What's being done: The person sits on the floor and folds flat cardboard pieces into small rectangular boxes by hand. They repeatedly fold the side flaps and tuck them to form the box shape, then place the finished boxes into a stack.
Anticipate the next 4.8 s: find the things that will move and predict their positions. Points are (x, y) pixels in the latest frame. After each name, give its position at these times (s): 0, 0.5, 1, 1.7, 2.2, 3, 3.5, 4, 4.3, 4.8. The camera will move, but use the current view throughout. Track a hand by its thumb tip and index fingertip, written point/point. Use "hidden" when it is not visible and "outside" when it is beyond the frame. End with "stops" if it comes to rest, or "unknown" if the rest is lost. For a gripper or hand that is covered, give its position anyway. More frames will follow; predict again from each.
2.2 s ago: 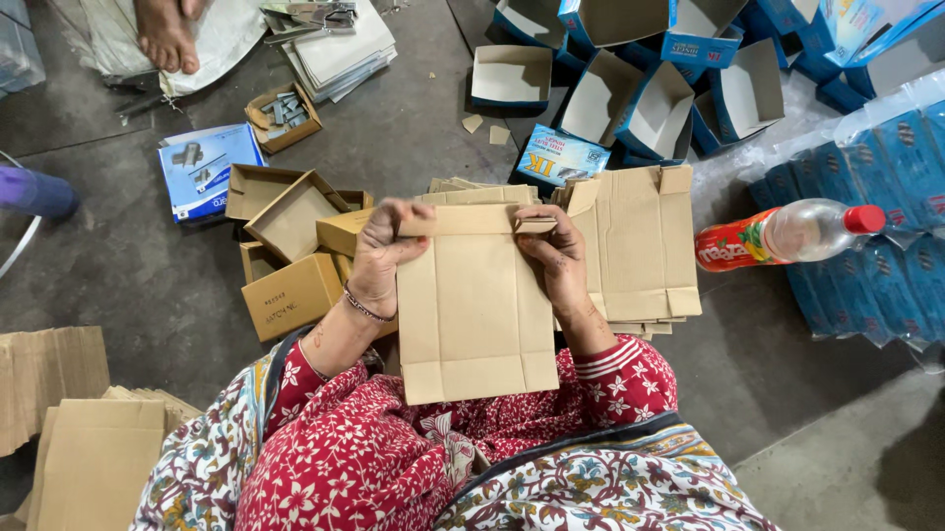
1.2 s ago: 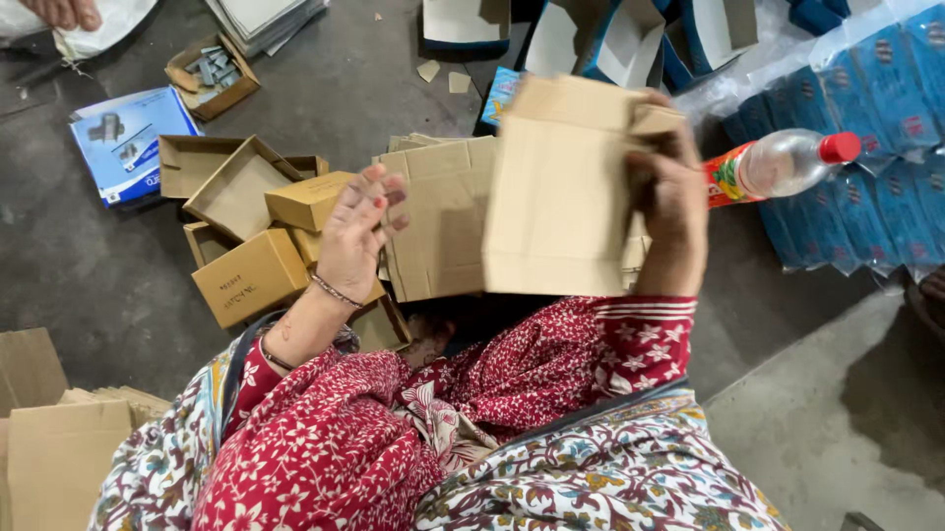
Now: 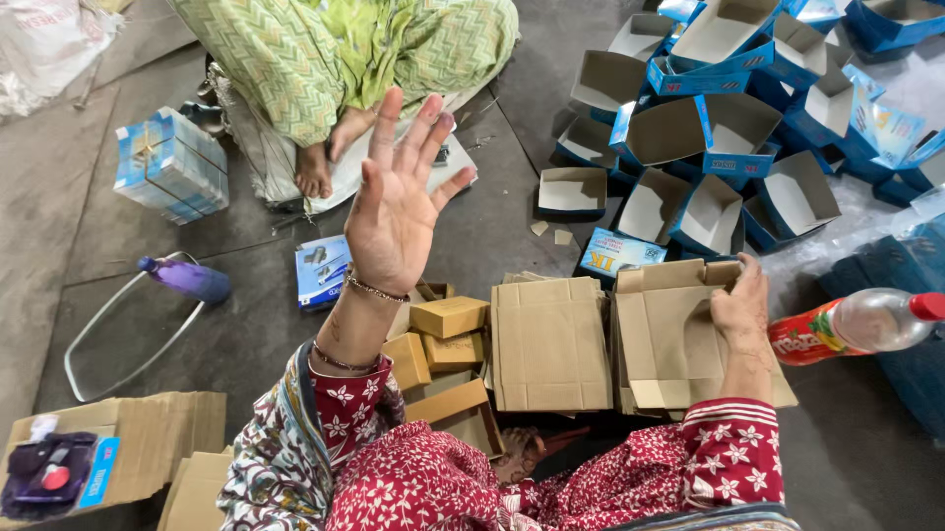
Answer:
creased brown cardboard box blank: (549, 344) (549, 344) (549, 344) (549, 344) (544, 332) (736, 353) (706, 496) outside outside outside
left hand: (365, 164)/(394, 88) (446, 66)/(405, 13) (450, 119)/(463, 60) (528, 355)/(519, 310) (533, 326)/(522, 292) (667, 318)/(685, 235) (586, 371)/(593, 204) (631, 368)/(670, 316) (655, 392)/(693, 354) (657, 379)/(700, 312)
right hand: (715, 280)/(743, 236) (724, 274)/(755, 234) (629, 299)/(636, 251) (576, 338)/(572, 283) (578, 342)/(578, 290) (808, 359)/(839, 325) (780, 494)/(782, 418) (709, 509)/(791, 414) (755, 529)/(754, 457) (800, 516)/(781, 439)

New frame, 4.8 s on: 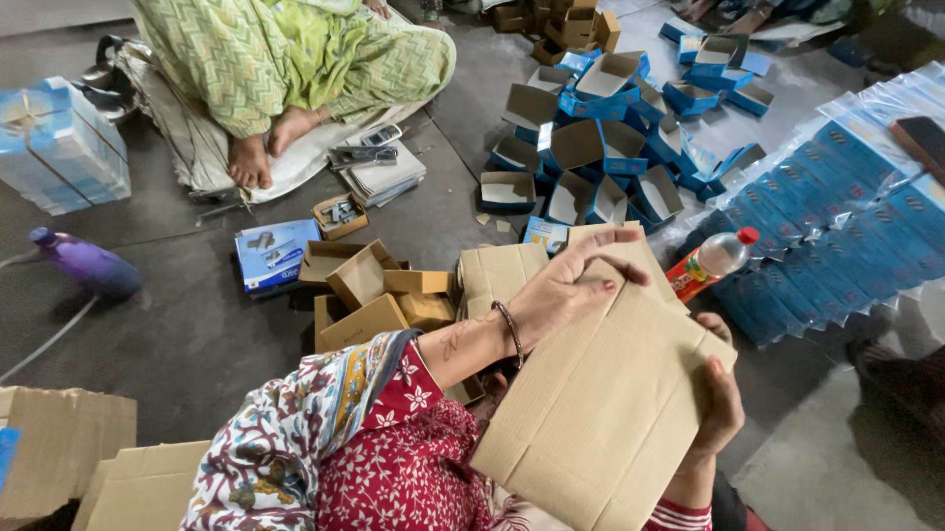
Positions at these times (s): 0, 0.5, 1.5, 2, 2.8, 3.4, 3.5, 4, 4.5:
creased brown cardboard box blank: (608, 401) (818, 302) (645, 322) (671, 333) (610, 360) (638, 324) (638, 332) (606, 347) (611, 386)
left hand: (614, 291)/(639, 235) (605, 215)/(605, 175) (608, 281)/(590, 222) (589, 246)/(577, 209) (579, 283)/(598, 253) (590, 295)/(592, 251) (578, 286)/(595, 233) (568, 296)/(573, 258) (590, 332)/(617, 260)
right hand: (714, 371)/(691, 330) (894, 383)/(923, 343) (678, 345)/(705, 314) (738, 367)/(751, 336) (651, 375)/(663, 320) (665, 354)/(707, 312) (634, 363)/(698, 324) (664, 377)/(689, 326) (707, 357)/(694, 314)

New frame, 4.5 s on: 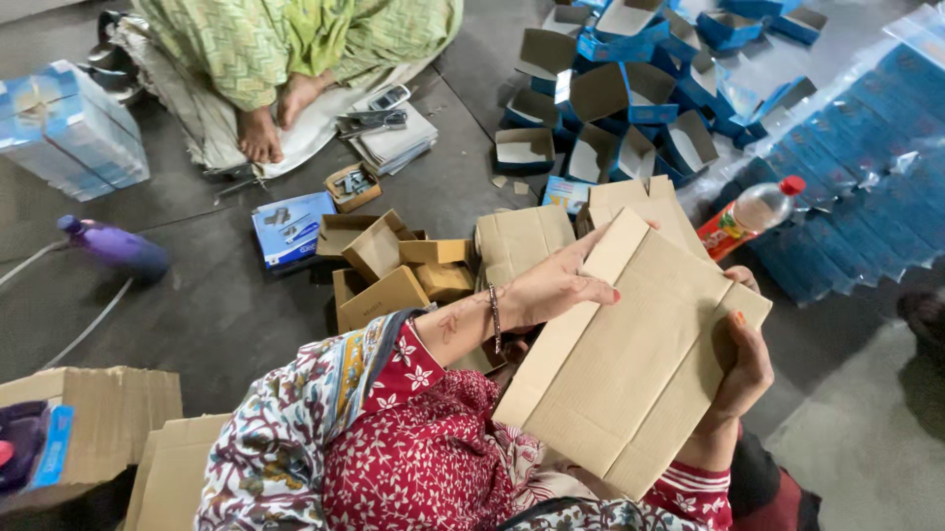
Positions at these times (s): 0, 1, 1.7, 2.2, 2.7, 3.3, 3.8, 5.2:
creased brown cardboard box blank: (635, 354) (542, 17) (512, 61) (575, 182) (637, 268) (602, 294) (557, 263) (543, 192)
left hand: (613, 296)/(642, 220) (598, 250)/(627, 198) (638, 375)/(686, 371) (527, 202)/(478, 122) (596, 198)/(598, 173) (581, 219)/(582, 198) (514, 193)/(502, 177) (549, 258)/(552, 244)
right hand: (740, 320)/(727, 274) (608, 11)/outside (575, 19)/outside (618, 184)/(615, 112) (702, 263)/(731, 190) (677, 276)/(681, 254) (599, 224)/(596, 196) (586, 225)/(586, 221)

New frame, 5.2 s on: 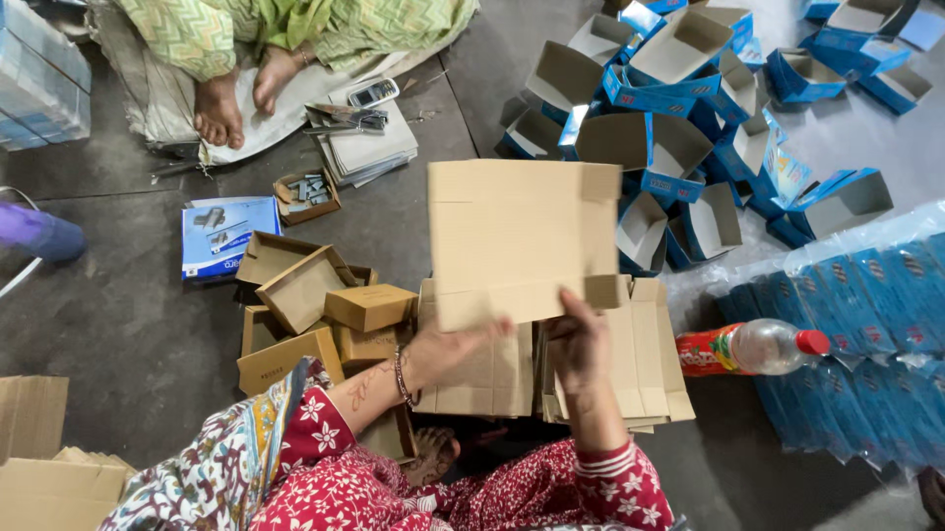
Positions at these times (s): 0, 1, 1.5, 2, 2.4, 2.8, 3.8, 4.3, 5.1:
creased brown cardboard box blank: (524, 243) (512, 352) (503, 362) (491, 368) (497, 387) (497, 363) (495, 383) (591, 303) (618, 344)
left hand: (507, 329)/(519, 308) (471, 294)/(474, 297) (472, 300)/(477, 297) (458, 284)/(462, 257) (458, 296)/(452, 299) (450, 275)/(452, 236) (457, 317)/(486, 321) (432, 298)/(428, 234) (424, 351)/(428, 318)
right hand: (567, 289)/(568, 282) (575, 337)/(593, 281) (577, 337)/(589, 302) (557, 309)/(565, 295) (554, 312)/(563, 294) (574, 311)/(580, 295) (553, 345)/(525, 311) (656, 328)/(694, 250) (655, 343)/(675, 301)

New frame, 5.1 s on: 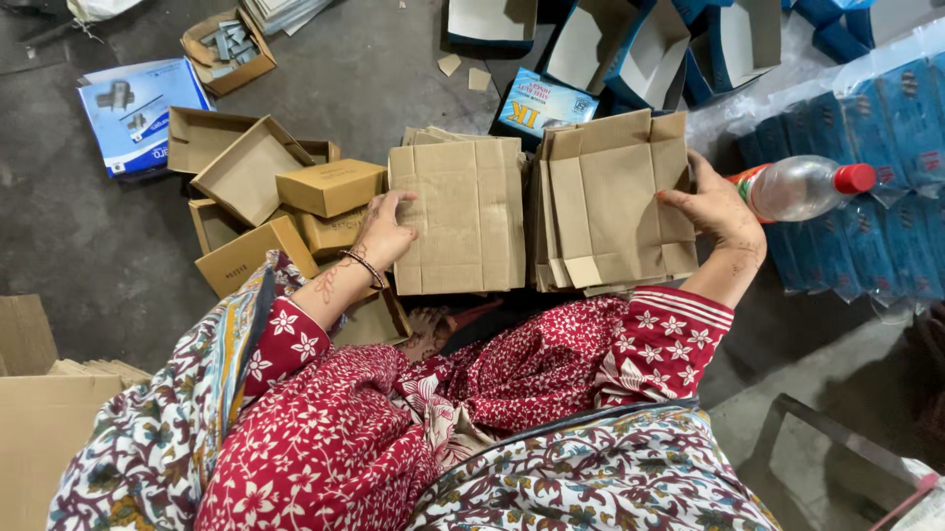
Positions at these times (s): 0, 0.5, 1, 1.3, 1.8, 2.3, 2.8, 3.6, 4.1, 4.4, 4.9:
creased brown cardboard box blank: (458, 215) (458, 215) (458, 215) (462, 221) (447, 208) (445, 220) (450, 227) (470, 153) (493, 175) (487, 172) (476, 160)
left hand: (413, 230)/(413, 194) (420, 214)/(402, 189) (425, 220)/(398, 185) (426, 223)/(399, 190) (417, 188)/(393, 175) (417, 193)/(381, 169) (420, 207)/(402, 183) (431, 152)/(382, 61) (449, 167)/(421, 85) (457, 170)/(415, 72) (431, 177)/(402, 103)
right hand: (661, 197)/(687, 147) (664, 175)/(703, 136) (493, 201)/(504, 149) (489, 219)/(496, 158) (491, 180)/(523, 109) (498, 200)/(529, 134) (490, 206)/(517, 142) (521, 142)/(532, 103) (565, 151)/(554, 104) (541, 134)/(541, 102) (508, 157)/(535, 114)

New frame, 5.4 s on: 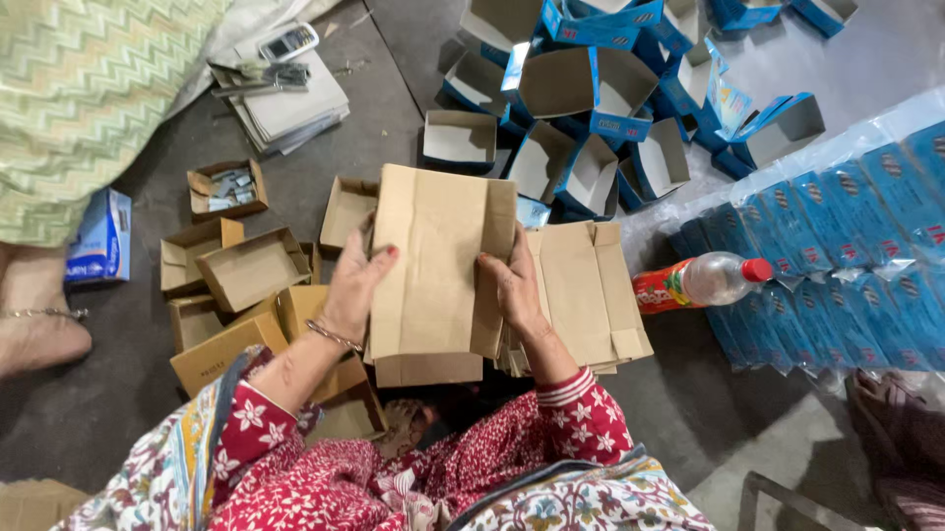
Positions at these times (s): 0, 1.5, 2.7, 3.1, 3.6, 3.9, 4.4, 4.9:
creased brown cardboard box blank: (440, 265) (451, 294) (385, 208) (441, 298) (454, 313) (463, 309) (462, 336) (462, 306)
left hand: (397, 253)/(384, 220) (404, 248)/(400, 238) (314, 233)/(308, 211) (389, 252)/(395, 246) (418, 248)/(421, 238) (421, 244)/(419, 215) (420, 264)/(418, 259) (414, 274)/(432, 225)
right hand: (482, 260)/(496, 214) (495, 249)/(502, 230) (474, 328)/(452, 325) (492, 266)/(500, 213) (511, 274)/(520, 254) (521, 262)/(529, 257) (501, 262)/(504, 259) (505, 259)/(503, 236)

